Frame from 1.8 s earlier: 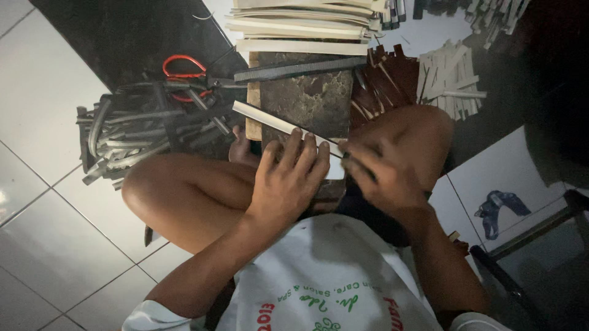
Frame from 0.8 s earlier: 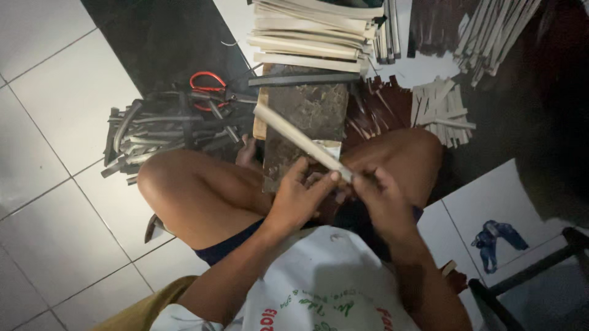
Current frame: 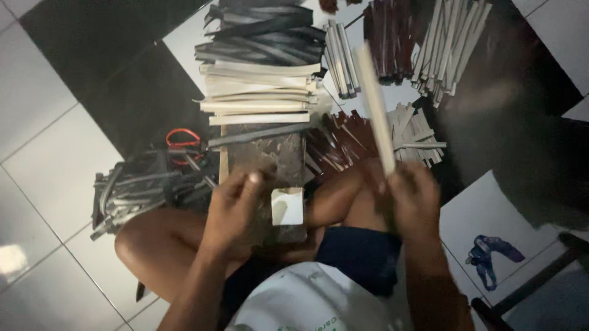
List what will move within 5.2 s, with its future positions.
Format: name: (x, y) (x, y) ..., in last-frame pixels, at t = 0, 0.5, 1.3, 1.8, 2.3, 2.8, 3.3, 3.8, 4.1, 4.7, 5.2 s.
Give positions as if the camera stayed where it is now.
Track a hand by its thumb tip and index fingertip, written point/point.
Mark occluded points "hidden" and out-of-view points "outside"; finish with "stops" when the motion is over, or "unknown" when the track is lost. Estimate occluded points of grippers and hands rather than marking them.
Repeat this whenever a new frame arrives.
cream strip with black backing: (376, 110) (326, 39) hidden hidden hidden hidden hidden hidden hidden hidden hidden
black strip: (260, 134) (260, 134) (268, 123) (288, 210) (280, 187) (273, 192) (271, 188) (276, 192) (282, 198) (273, 190) (266, 184)
cream strip: hidden hidden hidden hidden (210, 52) (237, 191) (225, 186) (229, 189) (236, 192) (231, 191) (224, 187)
left hand: (260, 176)/(272, 172) (222, 165)/(222, 156) (180, 133)/(183, 125) (206, 192)/(208, 182) (200, 174)/(190, 161) (195, 180)/(190, 172) (191, 177)/(189, 171) (199, 178)/(195, 170) (202, 188)/(206, 179) (210, 207)/(211, 185) (204, 203)/(204, 180)
right hand: (390, 175)/(388, 171) (327, 87)/(331, 74) (225, 55)/(224, 48) (228, 57)/(220, 51) (224, 75)/(228, 61) (237, 190)/(241, 186) (228, 184)/(234, 182) (234, 189)/(240, 183) (242, 192)/(252, 186) stops

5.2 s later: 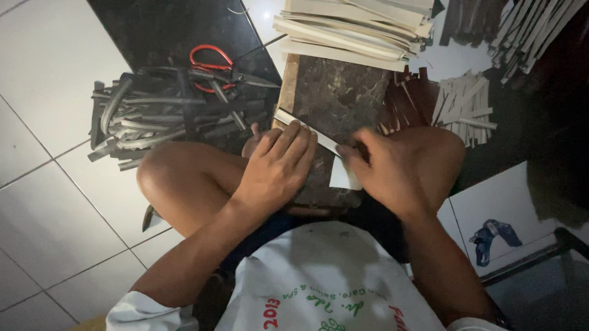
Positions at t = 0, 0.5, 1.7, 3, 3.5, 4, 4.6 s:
black strip: (327, 138) (326, 138) (330, 147) (328, 159) (349, 167) (366, 213) hidden
cream strip: (326, 143) (326, 143) (327, 151) (326, 162) (346, 171) (361, 213) (515, 89)
left hand: (304, 157)/(311, 130) (308, 161)/(322, 138) (338, 186)/(350, 160) (347, 202)/(364, 182) (356, 230)/(353, 210) (355, 195)/(351, 201) (380, 151)/(380, 126)
right hand: (342, 152)/(351, 146) (352, 157)/(363, 157) (373, 175)/(376, 168) (368, 185)/(366, 186) (383, 212)/(374, 207) (380, 260)/(375, 258) (508, 174)/(504, 164)

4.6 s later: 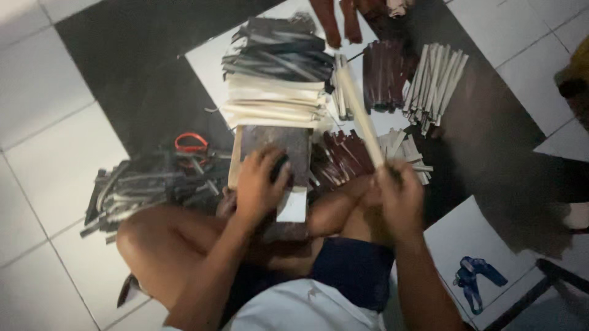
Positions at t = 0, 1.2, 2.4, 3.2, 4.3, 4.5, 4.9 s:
black strip: hidden hidden (247, 134) (234, 153) (222, 189) (217, 190) (220, 187)
cream strip: hidden hidden hidden (225, 65) (248, 189) (236, 195) (228, 188)
left hand: (288, 168)/(284, 150) (256, 134)/(252, 122) (236, 142)/(229, 129) (221, 157)/(217, 147) (204, 175)/(195, 159) (201, 172)/(194, 161) (201, 166)/(197, 158)
right hand: (379, 170)/(379, 166) (264, 18)/(267, 19) (237, 80)/(237, 63) (233, 75)/(235, 70) (246, 191)/(250, 186) (233, 188)/(237, 186) (229, 185)/(234, 185)

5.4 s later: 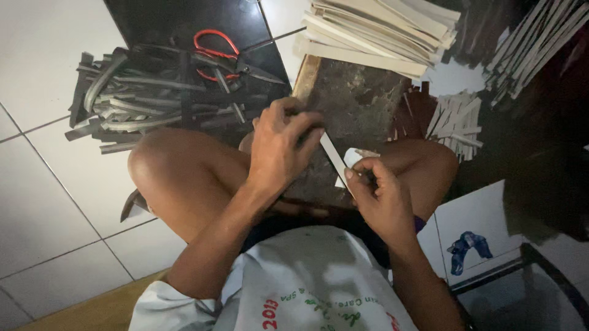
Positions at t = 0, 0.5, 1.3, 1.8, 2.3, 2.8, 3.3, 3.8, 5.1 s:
black strip: (339, 175) (345, 182) (336, 170) (337, 168) (338, 159) (341, 167) (344, 172) (343, 170) (385, 194)
cream strip: (344, 174) (347, 177) (337, 161) (337, 163) (336, 162) (338, 169) (341, 175) (340, 172) (381, 195)
left hand: (319, 134)/(318, 121) (319, 154)/(329, 146) (320, 176)/(331, 149) (326, 186)/(337, 160) (336, 196)/(351, 178) (345, 219)/(361, 196) (344, 223)/(361, 202) (344, 224)/(358, 202) (383, 171)/(375, 180)
right hand: (348, 174)/(352, 171) (350, 178)/(355, 179) (343, 169)/(354, 167) (358, 192)/(363, 192) (356, 193)/(365, 192) (369, 213)/(369, 209) (378, 226)/(378, 216) (370, 227)/(368, 211) (391, 249)/(381, 242)

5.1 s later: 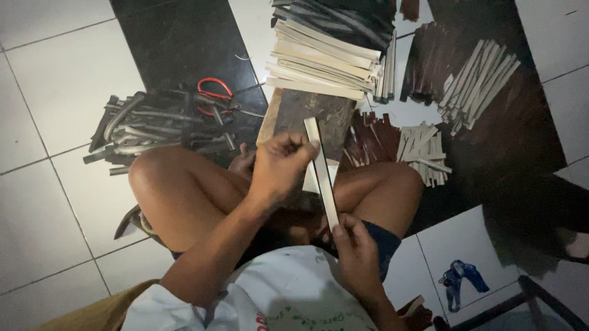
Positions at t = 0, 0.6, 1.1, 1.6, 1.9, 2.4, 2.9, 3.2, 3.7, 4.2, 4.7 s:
black strip: (326, 172) (433, 64) hidden hidden hidden hidden hidden hidden hidden hidden hidden
cream strip: (322, 173) (429, 63) (404, 15) hidden hidden hidden hidden hidden hidden hidden hidden
black strip: hidden hidden hidden outside (282, 115) (292, 131) (281, 133) (279, 129) (283, 132) (293, 144) (292, 134)
cream strip: hidden hidden hidden hidden hidden (283, 58) (294, 133) (290, 129) (290, 130) (296, 140) (291, 138)
left hand: (316, 146)/(312, 156) (305, 112)/(305, 105) (264, 106)/(268, 104) (258, 108)/(260, 104) (251, 106)/(240, 92) (260, 113)/(256, 95) (258, 113)/(259, 103) (257, 111)/(258, 102) (265, 109)/(259, 101) (264, 128)/(271, 121) (268, 148)/(278, 127)
right hand: (338, 228)/(331, 225) (417, 121)/(417, 117) (394, 25)/(402, 16) (344, 12)/outside (302, 130)/(310, 111) (280, 63)/(280, 53) (292, 129)/(295, 126) (289, 128)/(292, 128) (290, 130)/(296, 131) (299, 141)/(306, 142) (300, 144)/(309, 144)

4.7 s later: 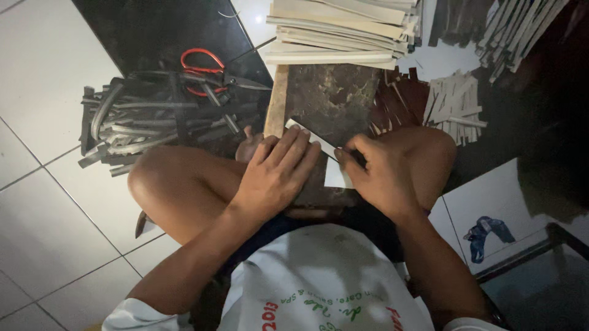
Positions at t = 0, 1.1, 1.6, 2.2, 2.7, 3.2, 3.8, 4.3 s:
black strip: (329, 146) (314, 134) (312, 134) (313, 136) (316, 139) (322, 147) (367, 165) (398, 180)
cream strip: (329, 151) (313, 138) (310, 137) (311, 140) (313, 143) (319, 151) (362, 165) (392, 180)
left hand: (304, 168)/(313, 143) (298, 159)/(310, 135) (317, 172)/(329, 146) (336, 185)/(351, 159) (341, 188)/(354, 163) (341, 197)/(352, 175) (375, 193)/(371, 192) (389, 125)/(385, 134)
right hand: (339, 156)/(348, 152) (349, 157)/(358, 153) (352, 162)/(362, 157) (361, 169)/(367, 163) (362, 188)/(362, 169) (363, 179)/(372, 162) (386, 220)/(378, 217) (400, 230)/(394, 230)

